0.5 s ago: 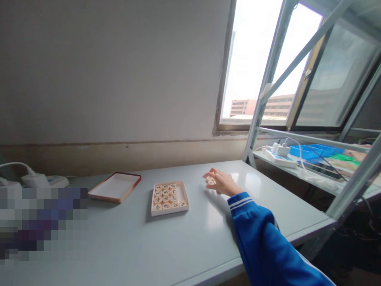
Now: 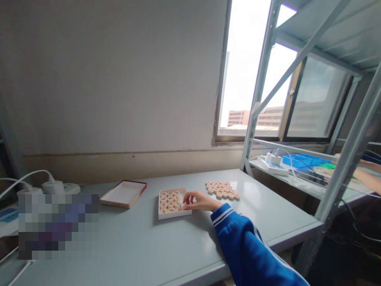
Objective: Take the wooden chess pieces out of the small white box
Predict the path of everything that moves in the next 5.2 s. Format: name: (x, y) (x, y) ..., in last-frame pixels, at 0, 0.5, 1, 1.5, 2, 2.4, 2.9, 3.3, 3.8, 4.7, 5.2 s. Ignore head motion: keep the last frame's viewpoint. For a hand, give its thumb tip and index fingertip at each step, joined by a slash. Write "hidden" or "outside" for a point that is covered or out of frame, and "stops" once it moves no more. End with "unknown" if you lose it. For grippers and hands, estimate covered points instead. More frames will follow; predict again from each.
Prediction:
round wooden chess piece: (185, 207) (185, 209) (185, 211) (184, 212) (185, 211) (191, 202) (196, 205) (205, 197) (209, 195) hidden hidden
right hand: (184, 210)/(184, 207) (184, 214)/(181, 210) (183, 214)/(178, 210) (182, 215)/(178, 204) (183, 217)/(180, 205) (188, 200)/(184, 191) (194, 202)/(190, 201) (204, 197)/(202, 199) (212, 195)/(210, 196) (209, 187)/(206, 182) (238, 172)/(237, 171)

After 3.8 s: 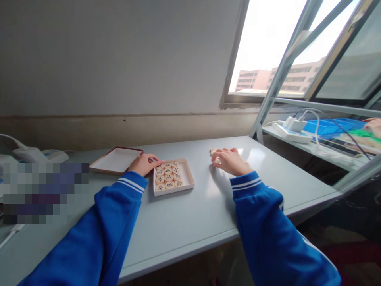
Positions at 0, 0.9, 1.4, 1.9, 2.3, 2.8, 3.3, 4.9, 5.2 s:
right hand: (217, 162)/(215, 163) (214, 154)/(210, 149) (249, 138)/(246, 137) (234, 141)/(230, 142) (238, 140)/(235, 140) (242, 139)/(238, 140) (201, 153)/(198, 150) (191, 162)/(186, 158) (179, 174)/(174, 170)

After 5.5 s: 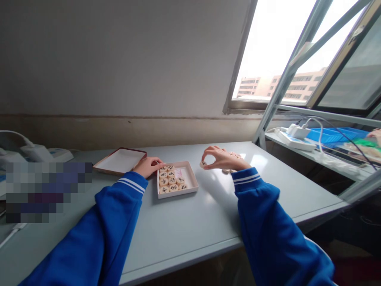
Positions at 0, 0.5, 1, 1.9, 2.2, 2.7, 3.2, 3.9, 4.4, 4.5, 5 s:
round wooden chess piece: (203, 164) (213, 167) hidden hidden hidden hidden hidden hidden hidden hidden hidden
round wooden chess piece: (180, 180) (180, 180) (180, 181) (203, 160) (207, 160) hidden hidden hidden hidden hidden hidden
round wooden chess piece: (183, 187) (183, 187) (183, 187) (183, 187) (183, 187) (183, 187) (181, 186) (190, 180) (212, 157) (212, 156) hidden
right hand: (203, 167)/(203, 163) (217, 169)/(213, 164) (182, 187)/(179, 184) (205, 161)/(207, 160) (207, 163)/(206, 160) (195, 164)/(190, 161) (185, 186)/(177, 188) (191, 182)/(187, 179) (211, 156)/(211, 156) (209, 155)/(210, 156) (213, 145)/(212, 146)

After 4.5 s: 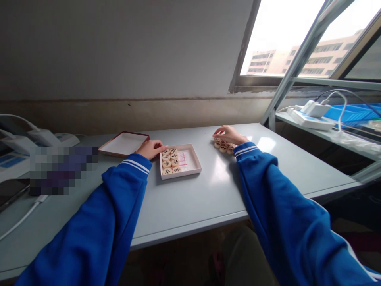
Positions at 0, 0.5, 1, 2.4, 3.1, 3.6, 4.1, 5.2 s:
round wooden chess piece: (173, 151) (173, 151) (173, 151) (209, 145) hidden hidden hidden hidden
round wooden chess piece: (174, 156) (174, 156) (174, 156) (174, 156) (175, 157) (213, 142) hidden hidden
right hand: (213, 137)/(214, 138) (217, 126)/(216, 128) (225, 130)/(223, 134) (209, 144)/(208, 143) (179, 162)/(174, 157) (212, 148)/(210, 143) unknown

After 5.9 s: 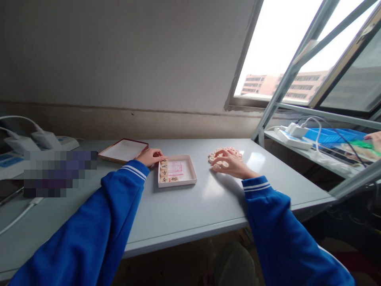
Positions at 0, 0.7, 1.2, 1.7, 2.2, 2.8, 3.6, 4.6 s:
round wooden chess piece: (174, 179) (174, 179) (174, 179) (174, 179) (174, 179) (174, 179) (174, 179) (234, 173)
right hand: (215, 169)/(213, 165) (228, 167)/(229, 165) (234, 156)/(237, 149) unknown

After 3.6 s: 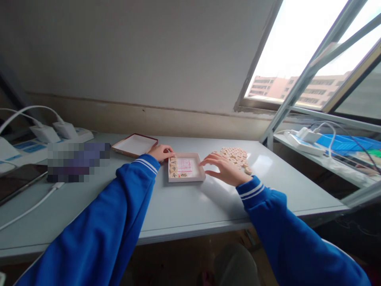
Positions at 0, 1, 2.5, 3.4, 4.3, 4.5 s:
round wooden chess piece: (183, 175) (242, 174) hidden hidden hidden hidden
round wooden chess piece: (173, 164) (173, 164) (198, 150) hidden hidden hidden
round wooden chess piece: (174, 170) (174, 170) (174, 170) (173, 166) (219, 165) hidden
right hand: (205, 171)/(200, 168) (247, 173)/(246, 176) (196, 151)/(199, 150) (180, 169)/(173, 163) (220, 166)/(218, 163) (215, 167)/(212, 167)

